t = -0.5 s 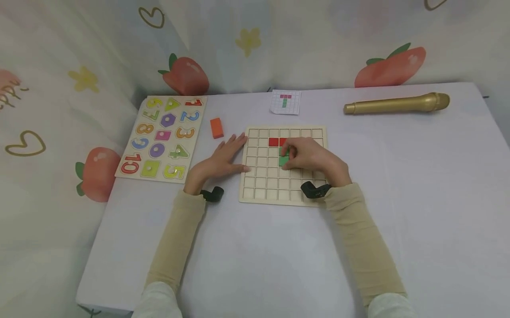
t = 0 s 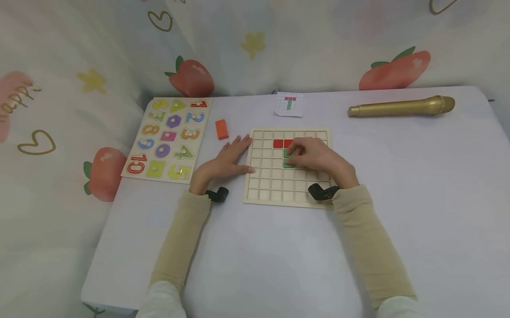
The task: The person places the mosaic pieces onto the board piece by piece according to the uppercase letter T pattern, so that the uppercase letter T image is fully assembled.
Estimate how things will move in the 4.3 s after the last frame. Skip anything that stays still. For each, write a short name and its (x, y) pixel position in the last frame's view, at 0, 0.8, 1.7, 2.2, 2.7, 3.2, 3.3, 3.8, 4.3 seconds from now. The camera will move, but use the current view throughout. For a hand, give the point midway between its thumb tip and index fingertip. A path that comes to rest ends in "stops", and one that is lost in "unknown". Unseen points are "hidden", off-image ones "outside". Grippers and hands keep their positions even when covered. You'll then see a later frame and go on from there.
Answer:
right hand: (296, 159) (340, 187) (340, 203) (341, 203) (337, 191) (326, 188) (326, 188) (330, 185) (353, 203)

